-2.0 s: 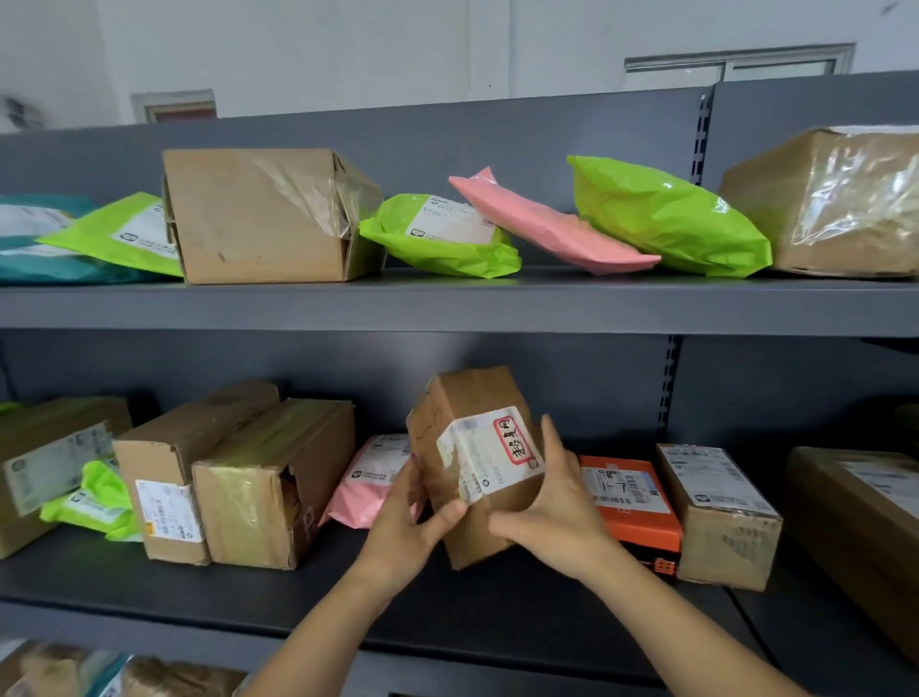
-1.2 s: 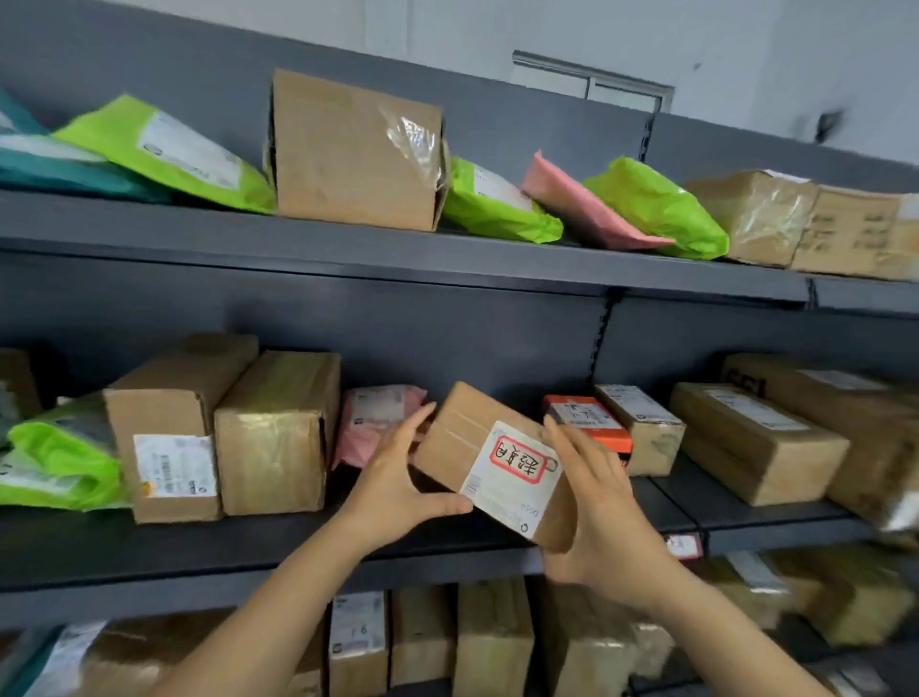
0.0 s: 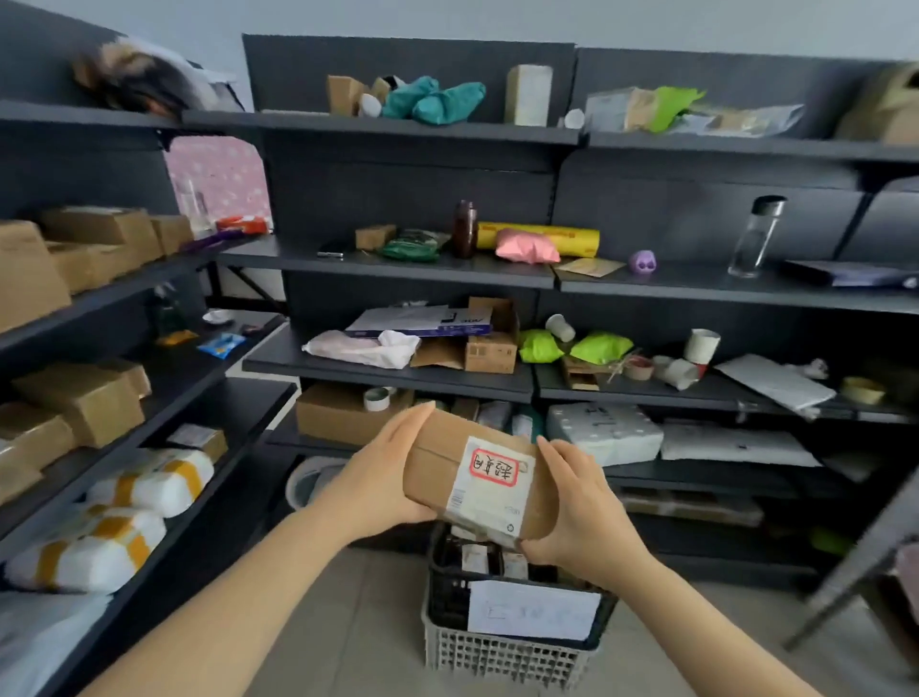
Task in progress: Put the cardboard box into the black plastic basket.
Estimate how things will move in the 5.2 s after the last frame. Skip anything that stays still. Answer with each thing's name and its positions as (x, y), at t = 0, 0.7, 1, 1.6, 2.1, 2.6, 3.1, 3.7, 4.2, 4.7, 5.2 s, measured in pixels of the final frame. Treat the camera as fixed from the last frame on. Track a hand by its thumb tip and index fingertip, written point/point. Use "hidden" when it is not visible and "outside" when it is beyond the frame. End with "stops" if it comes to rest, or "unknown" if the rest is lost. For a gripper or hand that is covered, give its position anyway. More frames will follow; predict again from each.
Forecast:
small cardboard box with red-bordered sticker: (481, 477) (565, 384) (557, 399) (540, 484) (544, 531) (556, 572) (554, 583) (555, 527) hidden hidden hidden
left hand: (453, 511)/(433, 398) (578, 423)/(560, 394) (564, 443)/(546, 406) (523, 524)/(522, 472) (536, 543)/(536, 508) (501, 552)/(505, 544) (499, 565)/(502, 555) (473, 491)/(476, 476) (316, 420)/(307, 392) outside unknown
right hand: (509, 534)/(539, 427) (554, 436)/(590, 413) (554, 436)/(567, 420) (548, 511)/(569, 486) (557, 560)/(550, 516) (569, 587)/(559, 551) (561, 595)/(556, 563) (549, 507)/(537, 476) (408, 402)/(392, 369) outside unknown

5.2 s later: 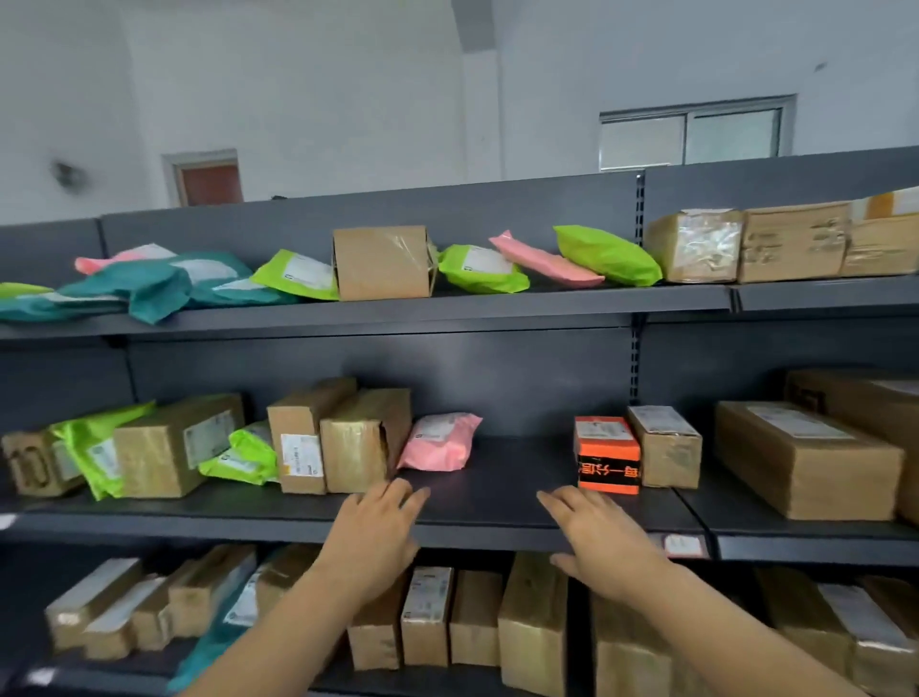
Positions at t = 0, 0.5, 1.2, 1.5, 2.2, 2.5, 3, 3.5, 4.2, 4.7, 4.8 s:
taped cardboard box with torn edge and red sticker: (366, 437) (366, 437) (366, 437) (366, 437) (372, 435) (385, 435) (397, 440) (421, 442) (448, 428) (458, 453) (461, 459)
pink mailer bag: (439, 441) (439, 441) (443, 445) (458, 446) (526, 446) (533, 441) stops
left hand: (428, 523)/(434, 465) (377, 465)/(371, 431) (381, 438)/(366, 423) (380, 434)/(366, 421) (385, 434)/(370, 423) (394, 432)/(389, 412) (361, 414)/(366, 403) (383, 417)/(385, 404) (445, 458)/(460, 420) (440, 417)/(439, 395) (421, 421)/(409, 419)
right hand: (547, 546)/(533, 478) (459, 457)/(458, 418) (470, 465)/(457, 454) (472, 470)/(473, 433) (488, 469)/(499, 451) (449, 457)/(460, 431) (424, 463)/(432, 437) (437, 462)/(447, 436) (462, 413)/(462, 430) (465, 416)/(472, 437) (471, 421)/(476, 438)

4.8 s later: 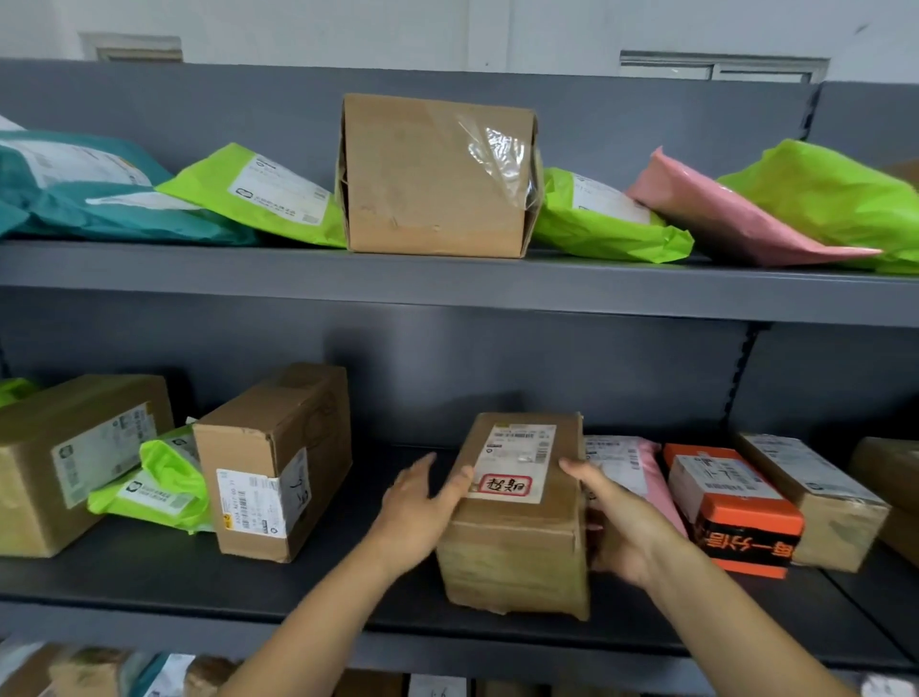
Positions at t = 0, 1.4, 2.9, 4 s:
taped cardboard box with torn edge and red sticker: (517, 510) outside hidden hidden
left hand: (471, 462)/(440, 446) outside unknown

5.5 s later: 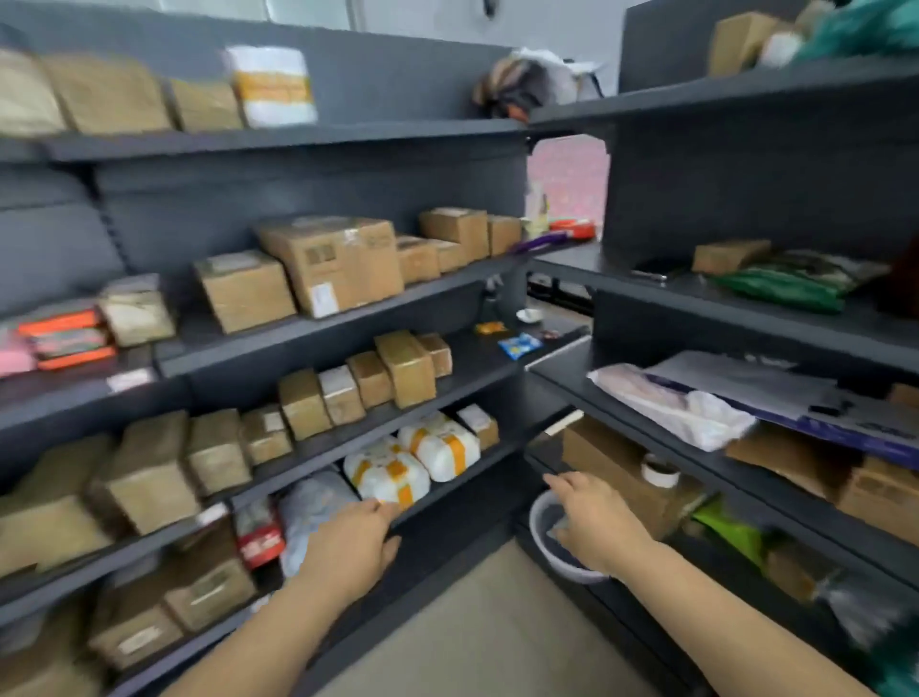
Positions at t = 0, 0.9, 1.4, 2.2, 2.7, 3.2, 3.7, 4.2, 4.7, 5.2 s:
left hand: (399, 530)/(401, 498) outside outside outside outside outside outside outside outside outside
right hand: (555, 518)/(542, 464) outside outside outside outside outside outside outside outside outside

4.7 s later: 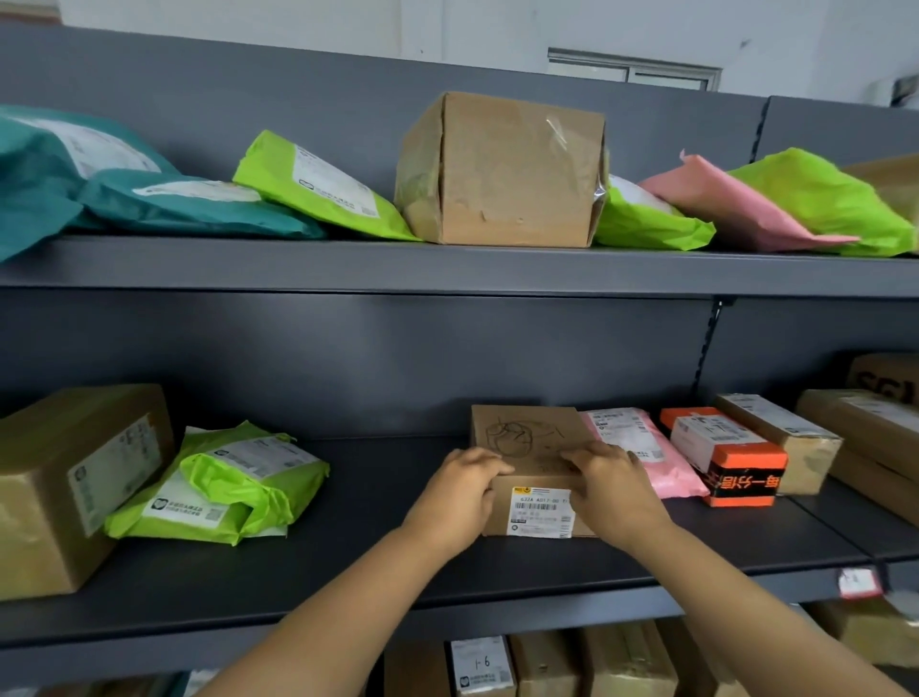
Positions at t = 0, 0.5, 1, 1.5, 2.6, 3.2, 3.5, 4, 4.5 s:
cardboard box with printed drawing: (534, 469) (488, 471) stops
small crumpled green mailer bag: (258, 473) (260, 475) (269, 481) (384, 493) (445, 478) stops
flat green mailer bag: (179, 504) (179, 504) (202, 490) (271, 480) (304, 474) (323, 483) stops
cardboard box with yellowish tape and white label: (75, 486) (75, 486) (75, 486) (75, 486) (62, 485) (171, 488) (177, 500) (178, 502) (166, 505)
left hand: (489, 480)/(514, 453) (249, 474)/(245, 437) (201, 516)/(177, 472) (263, 509)/(258, 480) (61, 477)/outside (82, 466)/(70, 497) (93, 483)/(97, 502) (104, 491)/(96, 513) (34, 499)/(25, 498)
right hand: (579, 486)/(555, 447) (333, 483)/(338, 432) (306, 496)/(281, 476) (418, 510)/(382, 449) (206, 528)/(195, 471) (145, 530)/(139, 456) (162, 527)/(162, 465) (176, 526)/(180, 481) (135, 556)/(167, 501)

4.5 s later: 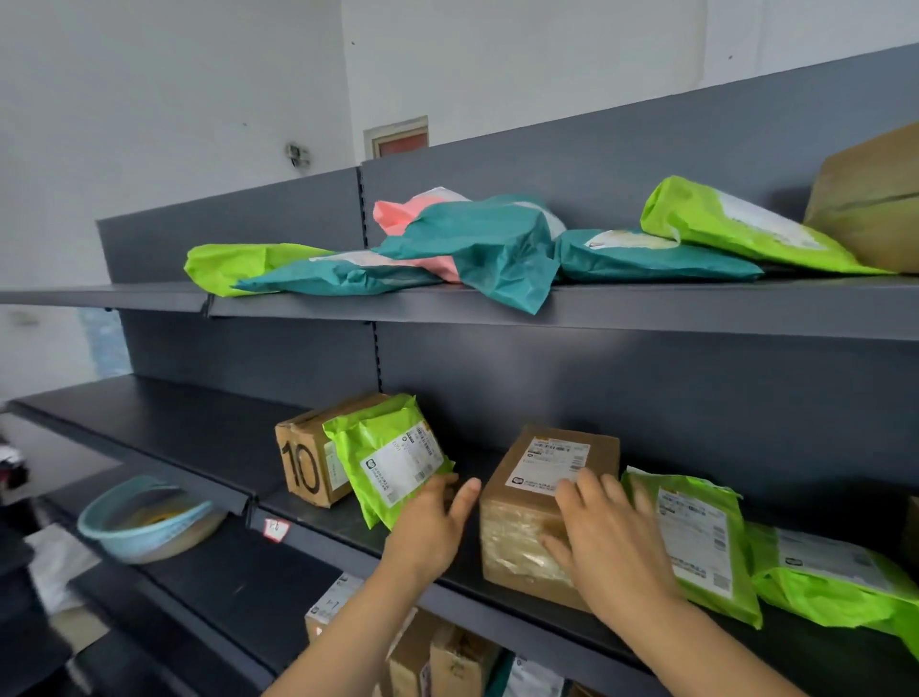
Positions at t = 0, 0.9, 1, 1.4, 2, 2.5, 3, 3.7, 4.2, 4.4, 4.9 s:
cardboard box with yellowish tape and white label: (549, 513) (595, 517) (597, 516) (607, 521) (607, 521) (607, 521) (607, 521) (607, 521) (607, 521) hidden hidden
green mailer bag with large label: (391, 458) (432, 481) (448, 495) (435, 487) (456, 498) (456, 509) (456, 509) (456, 509) hidden hidden hidden
cardboard box marked 10: (319, 451) (319, 451) (319, 451) (319, 451) (321, 439) (316, 395) (403, 435) (580, 559) hidden hidden hidden
left hand: (474, 480)/(458, 476) (406, 487)/(405, 455) (413, 499)/(420, 470) (402, 485)/(412, 463) (316, 442)/(294, 407) (280, 418)/(267, 404) (352, 471)/(346, 438) outside/(494, 571) unknown
right hand: (537, 552)/(557, 511) (493, 574)/(497, 522) (496, 574)/(500, 521) (400, 528)/(410, 485) (416, 529)/(424, 513) (417, 531)/(423, 509) (399, 465)/(424, 436) (620, 696)/(662, 604) unknown

